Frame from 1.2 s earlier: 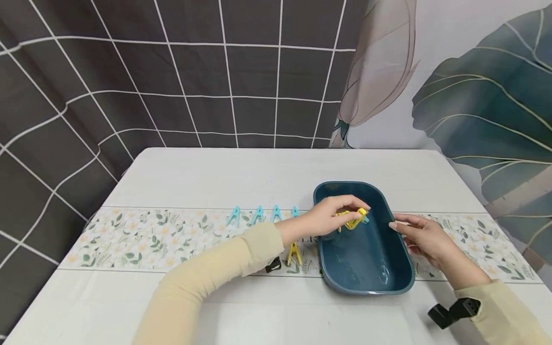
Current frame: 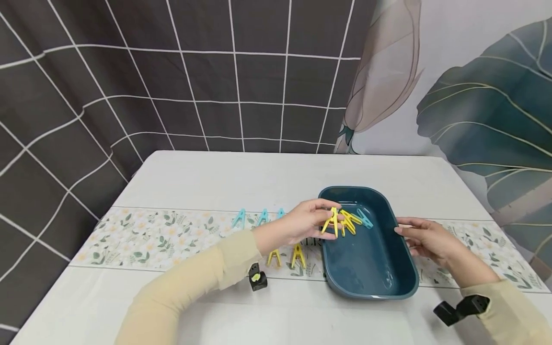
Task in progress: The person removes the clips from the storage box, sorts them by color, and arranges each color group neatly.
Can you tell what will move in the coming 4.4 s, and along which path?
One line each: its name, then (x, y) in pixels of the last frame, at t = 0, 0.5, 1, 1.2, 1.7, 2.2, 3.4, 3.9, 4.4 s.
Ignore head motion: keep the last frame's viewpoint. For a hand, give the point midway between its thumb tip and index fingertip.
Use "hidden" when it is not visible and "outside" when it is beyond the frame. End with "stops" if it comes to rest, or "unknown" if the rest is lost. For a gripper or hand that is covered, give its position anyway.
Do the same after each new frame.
yellow clip: (332, 221) (302, 222) (272, 223) (261, 224) (242, 233) (231, 243) stops
left hand: (342, 210) (313, 211) (282, 213) (270, 215) (249, 223) (238, 236) (245, 223) (289, 208) (328, 213)

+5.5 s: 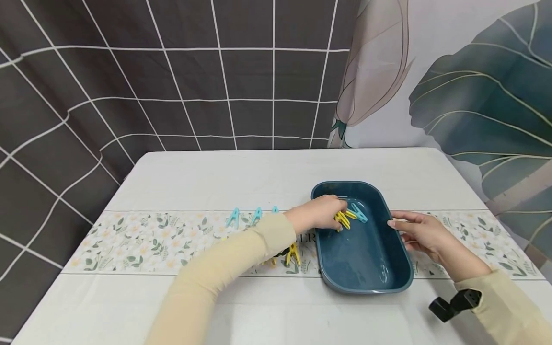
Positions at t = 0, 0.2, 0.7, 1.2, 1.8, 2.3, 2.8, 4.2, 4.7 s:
yellow clip: (342, 220) (342, 220) (342, 220) (342, 219) (343, 216) (345, 215) (345, 212) (305, 200) (280, 205)
left hand: (349, 221) (349, 220) (348, 221) (346, 221) (348, 215) (353, 211) (354, 206) (312, 192) (287, 196)

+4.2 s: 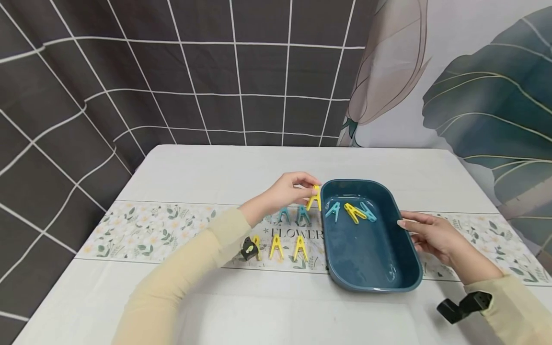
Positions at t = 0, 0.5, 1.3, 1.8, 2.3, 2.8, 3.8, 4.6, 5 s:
yellow clip: (315, 197) (290, 201) (235, 218) (213, 229) (212, 240) stops
left hand: (323, 189) (298, 192) (240, 208) (219, 219) (219, 230) (220, 232) (226, 212) (288, 197) (316, 193)

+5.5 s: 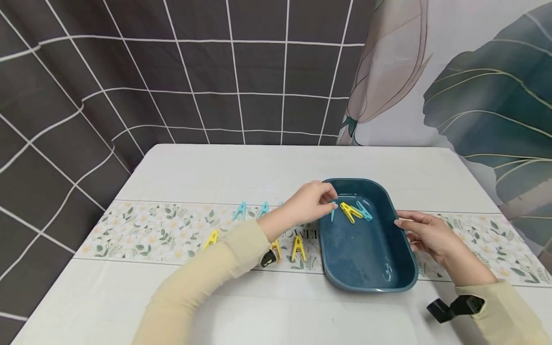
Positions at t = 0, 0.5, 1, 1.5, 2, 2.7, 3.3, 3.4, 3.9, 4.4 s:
light blue clip: (332, 212) hidden hidden hidden hidden (348, 202) (349, 201) (349, 202) (340, 202) (327, 199)
left hand: (341, 204) (354, 205) (352, 204) (350, 206) (351, 207) (353, 203) (358, 197) (357, 197) (348, 195) (336, 190)

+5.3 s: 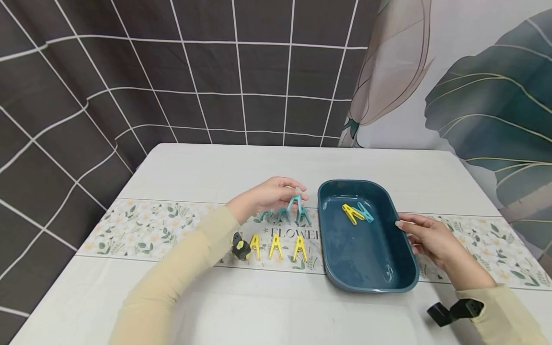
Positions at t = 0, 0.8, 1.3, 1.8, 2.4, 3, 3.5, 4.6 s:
light blue clip: (295, 203) (259, 204) (238, 203) (226, 207) stops
left hand: (306, 190) (266, 193) (243, 193) (231, 198) (228, 200) (230, 189) (253, 181) (319, 187)

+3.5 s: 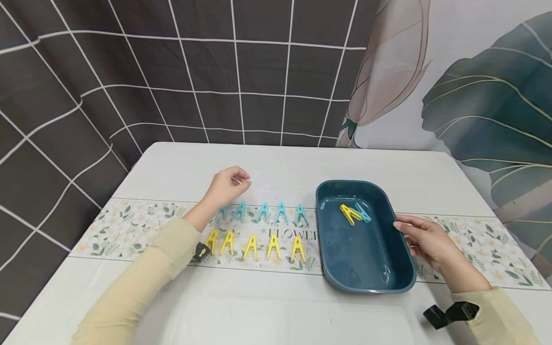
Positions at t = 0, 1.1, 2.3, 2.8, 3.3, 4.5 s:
left hand: (251, 182) (318, 187) (366, 210) (372, 214) (370, 216) (363, 221)

